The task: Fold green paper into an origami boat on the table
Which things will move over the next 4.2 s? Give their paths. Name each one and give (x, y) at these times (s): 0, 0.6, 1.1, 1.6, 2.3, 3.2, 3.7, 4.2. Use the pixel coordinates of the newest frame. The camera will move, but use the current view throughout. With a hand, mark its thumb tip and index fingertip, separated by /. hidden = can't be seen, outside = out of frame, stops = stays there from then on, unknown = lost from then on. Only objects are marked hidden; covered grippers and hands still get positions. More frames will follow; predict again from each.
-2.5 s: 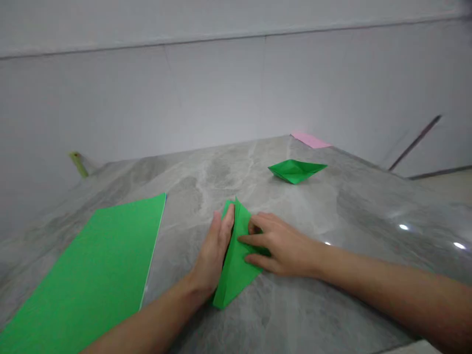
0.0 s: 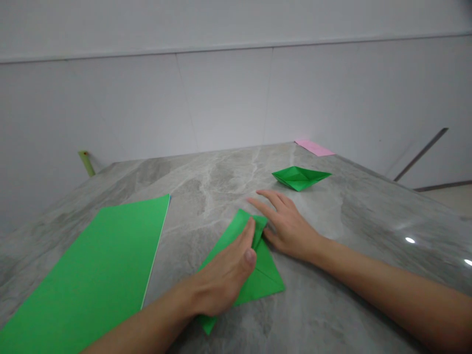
partly folded green paper: (240, 267) (241, 270) (239, 271) (239, 270) (258, 280) (263, 281) stops
left hand: (255, 250)/(256, 225) (273, 278)/(268, 235) (279, 291)/(263, 238) (286, 309)/(258, 239) (249, 237)/(256, 229) (252, 276)/(260, 274) unknown
right hand: (268, 226)/(249, 204) (275, 230)/(252, 226) (271, 234)/(251, 227) (268, 237)/(254, 220) (254, 221)/(258, 200) (253, 222)/(257, 201) (248, 241)/(255, 203) (247, 241)/(255, 204)

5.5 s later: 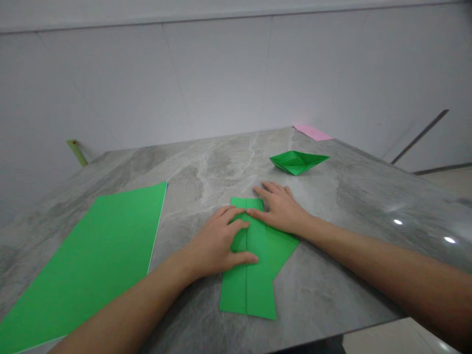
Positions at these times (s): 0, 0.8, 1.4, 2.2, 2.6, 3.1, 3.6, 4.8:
partly folded green paper: (254, 251) (246, 239) (246, 238) (240, 243) (233, 244) (237, 216) (246, 221) (254, 193)
left hand: (255, 263)/(251, 228) (240, 228)/(235, 226) (238, 223)/(234, 226) (241, 231)/(249, 224) (252, 233)/(255, 210) (232, 202)/(231, 196) (245, 212)/(245, 210) (258, 230)/(255, 236)
right hand: (249, 210)/(254, 188) (262, 202)/(265, 205) (262, 203)/(268, 212) (270, 191)/(261, 193) (264, 197)/(249, 199) (271, 184)/(270, 172) (255, 201)/(249, 193) (253, 204)/(249, 197)

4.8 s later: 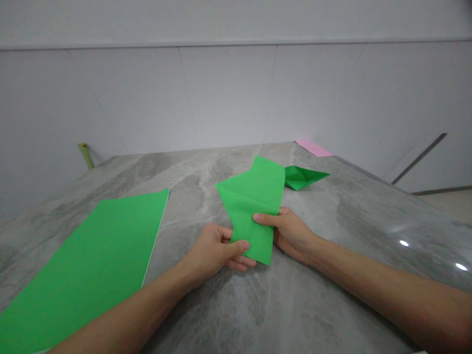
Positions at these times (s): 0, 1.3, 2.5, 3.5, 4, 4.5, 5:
partly folded green paper: (254, 206) (253, 246) (247, 240) (253, 239) (253, 239) (253, 238) (258, 242)
left hand: (257, 245)/(255, 252) (250, 237)/(247, 223) (215, 201)/(228, 218) (245, 230)/(246, 221) (245, 231)/(245, 221) (238, 219)/(244, 222) (192, 196)/(211, 192)
right hand: (253, 218)/(250, 210) (263, 199)/(263, 200) (261, 204)/(259, 201) (260, 208)/(255, 204) (259, 208)/(254, 204) (258, 211)/(253, 207) (258, 212)/(253, 210)

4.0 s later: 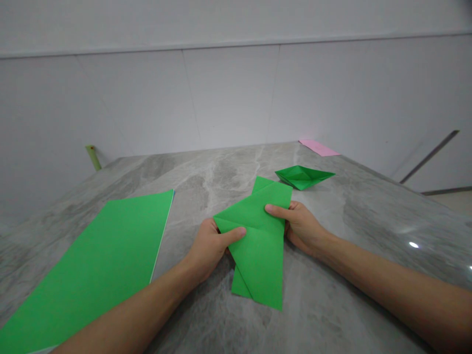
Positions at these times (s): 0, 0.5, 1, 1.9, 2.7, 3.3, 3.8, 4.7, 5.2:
partly folded green paper: (258, 239) (258, 238) (264, 241) (270, 243) (272, 235) (272, 236) (272, 237) (273, 236) (272, 240)
left hand: (250, 230)/(250, 221) (243, 219)/(249, 222) (197, 196)/(216, 191) (201, 196)/(237, 191) (197, 196)/(231, 188) (197, 197)/(230, 188) (198, 197)/(230, 188) (204, 199)/(235, 192) (236, 213)/(255, 214)

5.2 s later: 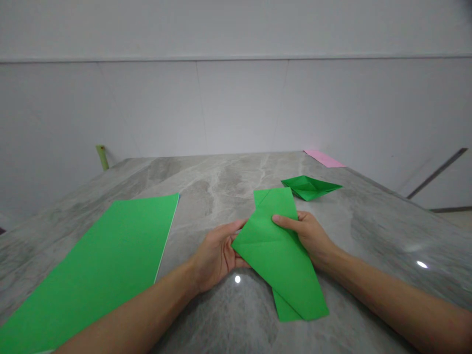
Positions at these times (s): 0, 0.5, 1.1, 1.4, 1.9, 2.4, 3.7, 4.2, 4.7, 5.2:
partly folded green paper: (279, 251) (276, 265) (273, 289) (274, 273) (245, 227) (248, 251) (242, 242) (245, 248) (247, 241) (252, 224)
left hand: (243, 221)/(262, 223) (263, 252)/(264, 253) (266, 261)/(262, 275) (259, 241)/(257, 256) (235, 214)/(231, 227) (237, 225)/(235, 225) (240, 246)/(236, 218) (238, 257)/(252, 249) (257, 281)/(257, 253) (237, 240)/(238, 247)
right hand: (271, 219)/(268, 222) (266, 228)/(263, 232) (267, 223)/(268, 228) (261, 235)/(259, 237) (258, 250)/(258, 251) (266, 224)/(273, 236) (276, 221)/(263, 214) (266, 238)/(254, 225) (262, 246)/(255, 251) (266, 235)/(263, 240)

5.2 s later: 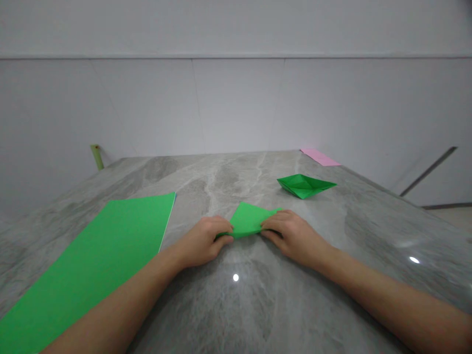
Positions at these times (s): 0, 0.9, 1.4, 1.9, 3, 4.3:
partly folded green paper: (249, 222) (249, 226) (248, 226) (251, 230) (250, 228) (257, 233)
left hand: (234, 238)/(234, 245) (231, 232)/(227, 240) (228, 234)/(220, 238) (235, 245)/(221, 250) (231, 249)/(236, 239) (240, 251)/(248, 244)
right hand: (262, 233)/(260, 238) (268, 224)/(272, 229) (267, 222)/(270, 227) (270, 216)/(273, 221) (269, 217)/(272, 220) (260, 227)/(262, 232)

